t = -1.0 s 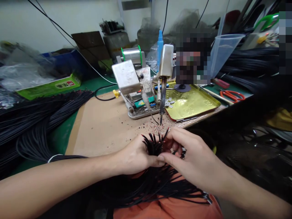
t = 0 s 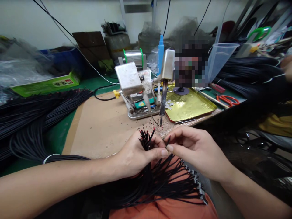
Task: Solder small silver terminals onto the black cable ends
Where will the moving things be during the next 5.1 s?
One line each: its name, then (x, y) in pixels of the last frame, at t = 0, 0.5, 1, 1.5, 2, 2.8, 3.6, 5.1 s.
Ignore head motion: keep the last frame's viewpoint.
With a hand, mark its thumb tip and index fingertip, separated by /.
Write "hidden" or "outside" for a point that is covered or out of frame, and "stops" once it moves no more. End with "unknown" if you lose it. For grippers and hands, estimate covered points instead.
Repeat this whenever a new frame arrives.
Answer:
bundle of black cables: (147, 174) (148, 174) (149, 176) (149, 177) (149, 176) (150, 176) (147, 176) (142, 169)
pile of small silver terminals: (169, 104) (169, 104) (169, 104) hidden hidden (171, 111) (172, 109) (174, 111)
left hand: (176, 152)/(165, 155) (170, 149)/(166, 153) (170, 150)/(166, 159) (169, 150)/(167, 157) (169, 150)/(168, 154) (170, 152)/(168, 154) (168, 149)/(164, 149) (156, 130)/(157, 129)
right hand: (168, 147)/(165, 144) (175, 140)/(173, 141) (174, 133)/(172, 135) (184, 121)/(183, 123) (167, 102)/(160, 100) (175, 110)/(166, 108) (176, 111)/(176, 114) (162, 126)/(165, 122)

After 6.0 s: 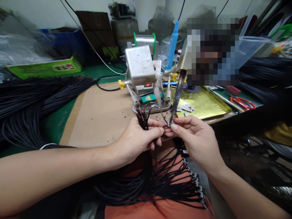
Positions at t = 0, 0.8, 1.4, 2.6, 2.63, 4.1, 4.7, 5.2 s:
bundle of black cables: (147, 170) (148, 172) (148, 173) (149, 174) (150, 174) (159, 182) (155, 177) (153, 177)
left hand: (165, 129)/(166, 127) (168, 132)/(167, 129) (170, 132)/(168, 128) (176, 132)/(168, 128) (177, 132)/(168, 128) (192, 168)/(187, 157) (180, 151)/(177, 150) (181, 145)/(176, 152)
right hand: (173, 125)/(175, 122) (172, 128)/(176, 125) (173, 129)/(176, 126) (173, 129)/(176, 126) (173, 129)/(176, 126) (172, 155)/(172, 152) (178, 145)/(178, 144) (183, 139)/(179, 136)

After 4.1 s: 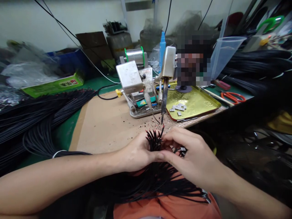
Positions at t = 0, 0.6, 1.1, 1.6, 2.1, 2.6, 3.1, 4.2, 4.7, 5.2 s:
bundle of black cables: (152, 173) (149, 170) (147, 170) (147, 171) (147, 170) (147, 172) (147, 171) (145, 167) stops
small silver terminal: hidden hidden hidden hidden hidden hidden hidden (192, 99) (164, 123) (163, 124)
left hand: (178, 159)/(175, 150) (170, 146)/(168, 146) (169, 141)/(167, 147) (171, 144)/(166, 150) (172, 145)/(166, 147) (169, 146)/(168, 151) (170, 147)/(165, 149) (161, 130)/(160, 128) (159, 129)/(159, 127) (159, 128)/(159, 127)
right hand: (164, 150)/(163, 148) (167, 141)/(169, 141) (172, 136)/(169, 133) (175, 140)/(173, 146) (172, 140)/(168, 140) (172, 142)/(170, 145) (167, 141)/(168, 144) (194, 98)/(191, 99) (164, 124)/(166, 121) (164, 124)/(166, 120)

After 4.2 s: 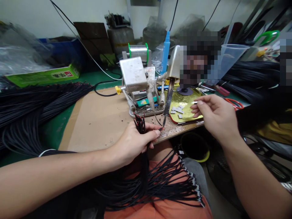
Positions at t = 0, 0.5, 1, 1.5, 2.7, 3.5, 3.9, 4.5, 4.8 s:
bundle of black cables: (144, 172) (145, 170) (144, 170) (144, 171) (144, 172) (145, 173) (145, 173) (151, 174) (153, 179)
small silver terminal: (196, 103) (166, 126) (165, 126) (165, 126) (165, 129) (164, 130) (165, 131) hidden hidden
left hand: (163, 133)/(161, 130) (161, 132)/(161, 129) (160, 130)/(161, 130) (161, 131)/(161, 129) (163, 134)/(161, 130) (163, 134)/(161, 131) (165, 136)/(163, 132) (174, 148)/(169, 146) (176, 162)/(175, 152)
right hand: (197, 102)/(194, 102) (166, 127)/(168, 124) (166, 126)/(168, 123) (167, 126)/(168, 122) (165, 130)/(169, 127) (165, 130)/(168, 127) (165, 133)/(169, 130) (181, 146)/(179, 147) (174, 151)/(171, 143)

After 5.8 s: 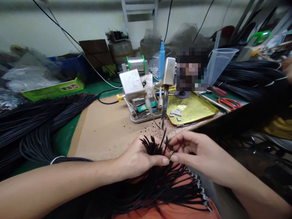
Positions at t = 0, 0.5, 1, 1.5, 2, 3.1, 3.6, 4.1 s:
bundle of black cables: (153, 179) (152, 178) (149, 179) (148, 176) (148, 177) (145, 175) (146, 172) (146, 172)
small silver terminal: hidden hidden hidden hidden hidden (178, 115) (175, 125) (164, 130)
left hand: (176, 162)/(172, 160) (170, 148)/(167, 158) (171, 152)/(166, 155) (168, 147)/(165, 151) (167, 149)/(164, 153) (163, 142)/(163, 135) (160, 135)/(160, 133) (161, 132)/(159, 133)
right hand: (168, 157)/(166, 149) (168, 149)/(172, 148) (165, 148)/(167, 147) (169, 143)/(168, 141) (168, 145)/(168, 145) (179, 115)/(180, 116) (175, 122)/(173, 120) (164, 130)/(164, 126)

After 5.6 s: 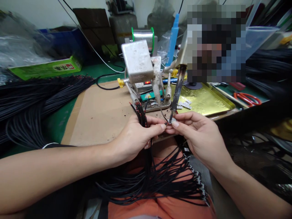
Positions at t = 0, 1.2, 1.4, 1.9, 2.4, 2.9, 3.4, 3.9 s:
bundle of black cables: (149, 168) (149, 170) (149, 170) (149, 171) (150, 173) (153, 179) (157, 183) (154, 176)
small silver terminal: (173, 121) (171, 124) (171, 124) (172, 125) (173, 127) (197, 155) hidden hidden
left hand: (169, 125)/(167, 125) (170, 128)/(168, 127) (171, 127)/(168, 127) (171, 127)/(170, 128) (172, 130)/(169, 130) (184, 150)/(177, 141) (185, 165)/(179, 158) (177, 140)/(173, 148)
right hand: (173, 123)/(175, 117) (173, 126)/(176, 122) (173, 126)/(176, 122) (174, 126)/(176, 122) (173, 130)/(178, 127) (192, 141)/(191, 139) (171, 149)/(172, 156) (190, 123)/(187, 131)

